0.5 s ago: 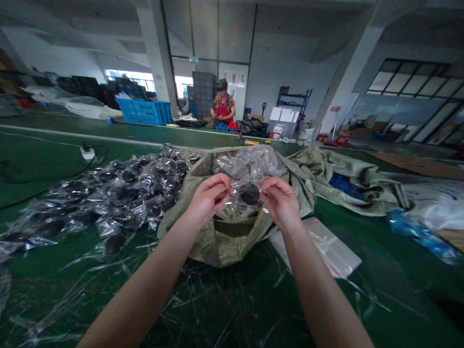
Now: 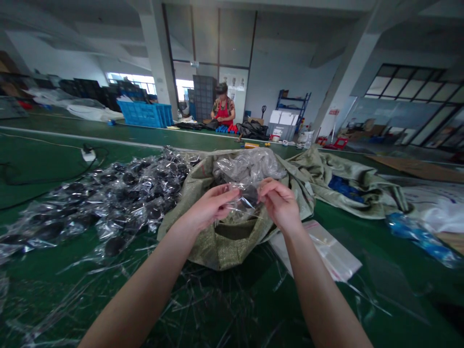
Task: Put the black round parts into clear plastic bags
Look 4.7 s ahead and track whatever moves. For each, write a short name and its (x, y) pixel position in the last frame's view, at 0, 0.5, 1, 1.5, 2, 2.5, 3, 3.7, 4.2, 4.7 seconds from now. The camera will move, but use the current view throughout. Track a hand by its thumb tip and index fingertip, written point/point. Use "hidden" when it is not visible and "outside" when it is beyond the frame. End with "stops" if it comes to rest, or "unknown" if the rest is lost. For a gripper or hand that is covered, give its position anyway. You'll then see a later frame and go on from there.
black round part in clear bag: (248, 196) (243, 189) (244, 189) (249, 191) (246, 194) (210, 173) hidden hidden hidden hidden
small clear plastic bag: hidden hidden hidden hidden hidden hidden hidden (289, 255) (296, 234) (258, 250)
left hand: (242, 191)/(237, 194) (236, 186)/(227, 191) (236, 188)/(227, 192) (235, 192)/(236, 193) (240, 198)/(236, 203) (209, 174)/(204, 179) (171, 166)/(155, 171) (213, 191)/(213, 193) (238, 208)/(236, 202) (256, 231)/(250, 233)
right hand: (264, 189)/(263, 197) (257, 191)/(265, 184) (263, 188)/(258, 190) (264, 191)/(262, 176) (258, 195)/(258, 188) (258, 183)/(255, 185) (284, 213)/(280, 214) (294, 257)/(295, 262) (302, 239)/(306, 238) (275, 243)/(273, 231)

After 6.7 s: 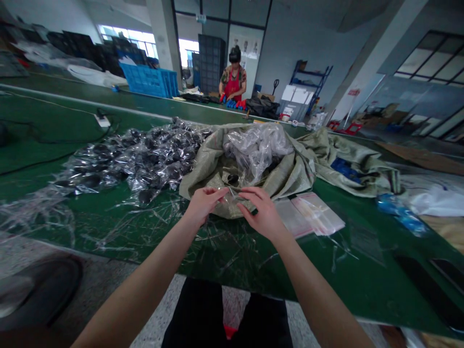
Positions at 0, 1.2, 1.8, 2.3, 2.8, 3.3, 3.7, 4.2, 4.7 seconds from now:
small clear plastic bag: (231, 201) (227, 205) (194, 179) (204, 181) (223, 192) (249, 224) (257, 226) (254, 215) (235, 170)
black round part: hidden hidden hidden (245, 168) (259, 203) (264, 214) (271, 214) (300, 203) (272, 184)
left hand: (229, 188)/(221, 198) (211, 193)/(207, 204) (193, 189)/(187, 198) (206, 189)/(200, 198) (217, 195)/(215, 204) (243, 222)/(246, 230) (254, 238)/(249, 242) (254, 216)/(253, 226) (249, 179)/(243, 187)
right hand: (241, 206)/(238, 196) (237, 198)/(236, 203) (233, 181)/(233, 177) (242, 175)/(248, 161) (255, 209)/(255, 196) (259, 216)/(262, 209) (265, 216)/(268, 207) (289, 203)/(296, 191) (267, 193)/(262, 174)

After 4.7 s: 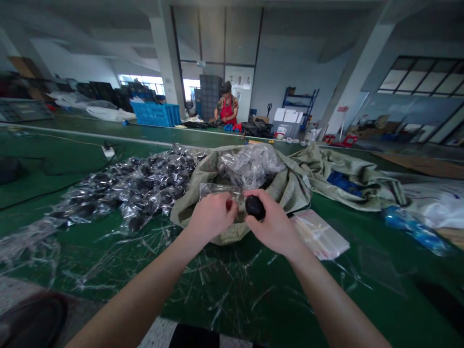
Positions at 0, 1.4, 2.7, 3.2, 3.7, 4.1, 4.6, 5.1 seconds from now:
small clear plastic bag: (220, 193) (238, 179) (245, 188) (243, 187) (240, 194) (234, 201) (231, 206) (238, 196)
black round part: (254, 207) (244, 186) (245, 193) (242, 190) (236, 200) (232, 208) (230, 212) (234, 205)
left hand: (234, 202)/(229, 210) (235, 186)/(233, 194) (236, 191)/(232, 199) (235, 188)/(231, 197) (232, 189)/(226, 198) (230, 196)/(225, 206) (236, 197)/(235, 200) (235, 182)/(233, 189)
right hand: (250, 216)/(243, 197) (244, 194)/(245, 176) (251, 184)/(252, 190) (254, 179)/(255, 187) (249, 184)/(250, 192) (239, 188)/(241, 193) (237, 198)/(240, 202) (249, 190)/(247, 193)

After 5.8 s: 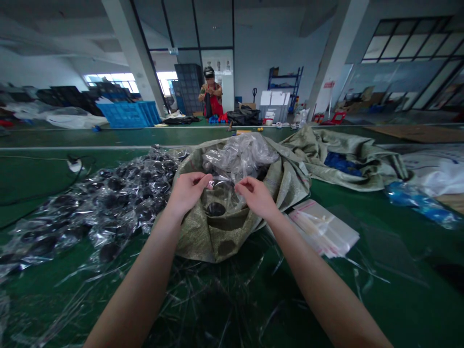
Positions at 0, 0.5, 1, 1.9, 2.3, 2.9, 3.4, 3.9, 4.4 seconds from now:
small clear plastic bag: (220, 195) (218, 195) (218, 194) (230, 204) (228, 207) stops
black round part: (215, 209) (216, 209) (219, 207) (230, 213) stops
left hand: (211, 176)/(212, 187) (212, 175)/(213, 186) (207, 171)/(208, 185) (223, 188)/(227, 189) (217, 183)/(220, 184) (224, 188)/(228, 188) (223, 188)/(225, 184) stops
right hand: (237, 186)/(236, 190) (229, 190)/(230, 192) (234, 182)/(235, 185) (230, 190)/(225, 190) stops

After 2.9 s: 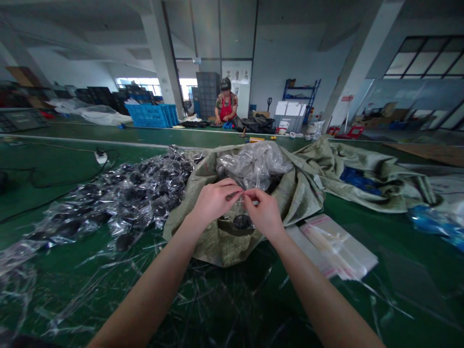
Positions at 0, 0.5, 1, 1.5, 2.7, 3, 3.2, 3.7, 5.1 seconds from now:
small clear plastic bag: (240, 212) (240, 211) (239, 212) (241, 212) (258, 195) (262, 193) (258, 195) (248, 185) (245, 190)
black round part: (241, 221) (242, 221) (241, 221) (243, 221) (256, 203) (261, 201) (258, 204) (249, 193) (247, 195)
left hand: (241, 193)/(243, 194) (240, 193)/(242, 190) (238, 193)/(239, 193) (239, 194)/(240, 191) (184, 161)/(183, 165) (217, 181)/(213, 191) (245, 194)/(247, 196) (235, 179)/(237, 186) (232, 176)/(225, 187)
right hand: (246, 197)/(243, 197) (247, 196)/(243, 197) (245, 197)/(241, 198) (247, 197)/(244, 197) (274, 179)/(272, 180) (279, 175)/(277, 177) (277, 174)/(276, 175) (270, 176)/(268, 174) (264, 185)/(261, 190)

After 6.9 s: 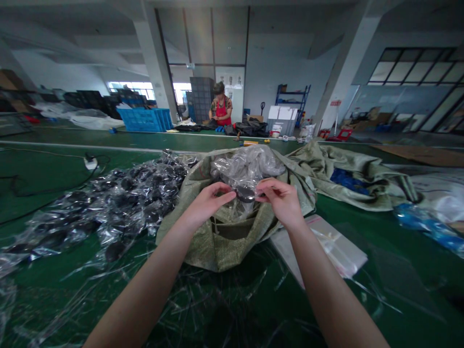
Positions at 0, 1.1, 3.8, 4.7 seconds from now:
left hand: (237, 193)/(233, 193) (233, 186)/(232, 190) (175, 155)/(169, 154) (234, 170)/(237, 176)
right hand: (261, 186)/(258, 189) (253, 186)/(252, 189) (340, 187)/(330, 189) (279, 178)/(274, 177)

